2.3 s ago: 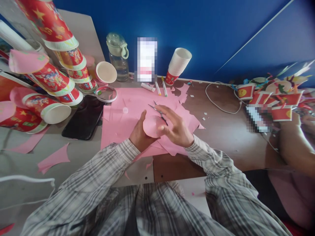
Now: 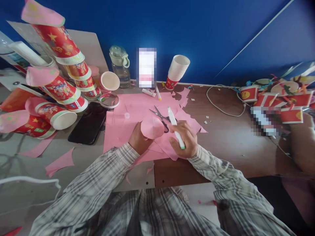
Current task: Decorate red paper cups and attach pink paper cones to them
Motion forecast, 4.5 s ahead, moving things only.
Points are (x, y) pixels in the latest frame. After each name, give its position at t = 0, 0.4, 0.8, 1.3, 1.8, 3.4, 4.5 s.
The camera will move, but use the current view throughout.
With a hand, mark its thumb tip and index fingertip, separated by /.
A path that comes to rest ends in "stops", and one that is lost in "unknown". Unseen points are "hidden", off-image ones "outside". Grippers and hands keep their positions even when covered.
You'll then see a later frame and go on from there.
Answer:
white marker with green end: (176, 128) (174, 98) (168, 94) (166, 93) stops
white marker with yellow end: (158, 92) (158, 92) (158, 92) (158, 92) (158, 92) (180, 137) (176, 145)
right hand: (163, 140)/(161, 131) (170, 101)/(167, 99) (166, 98)/(164, 94) (165, 96)/(163, 93) (165, 93)/(163, 90) (172, 152)/(171, 141) (164, 153)/(162, 148)

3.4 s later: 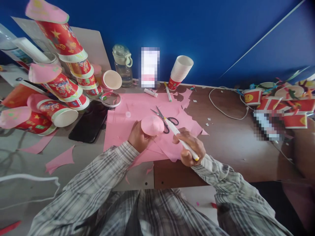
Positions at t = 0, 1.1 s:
white marker with yellow end: (181, 139) (177, 147)
right hand: (173, 153)/(172, 142) (164, 153)/(162, 149)

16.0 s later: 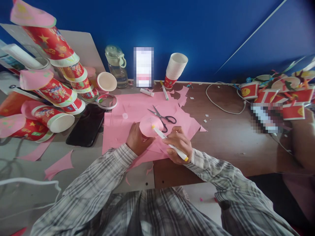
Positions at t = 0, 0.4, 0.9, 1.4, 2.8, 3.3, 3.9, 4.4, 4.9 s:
white marker with yellow end: (171, 144) (173, 144) (173, 146) (172, 145) (174, 144) (173, 143) (178, 144) (177, 142) (177, 141)
right hand: (163, 150)/(158, 142) (165, 150)/(161, 141) (165, 151)/(161, 142) (165, 152)/(160, 144) (167, 150)/(161, 141) (166, 150)/(161, 141) (169, 149)/(166, 139) stops

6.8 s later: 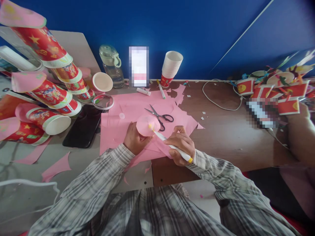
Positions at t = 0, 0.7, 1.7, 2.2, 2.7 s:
white marker with yellow end: (173, 146) (172, 140) (171, 147) (169, 147) (165, 146)
right hand: (167, 148)/(159, 143) (165, 144)/(160, 136) (163, 151)/(157, 146) (161, 152)/(155, 144) (157, 153)/(151, 145)

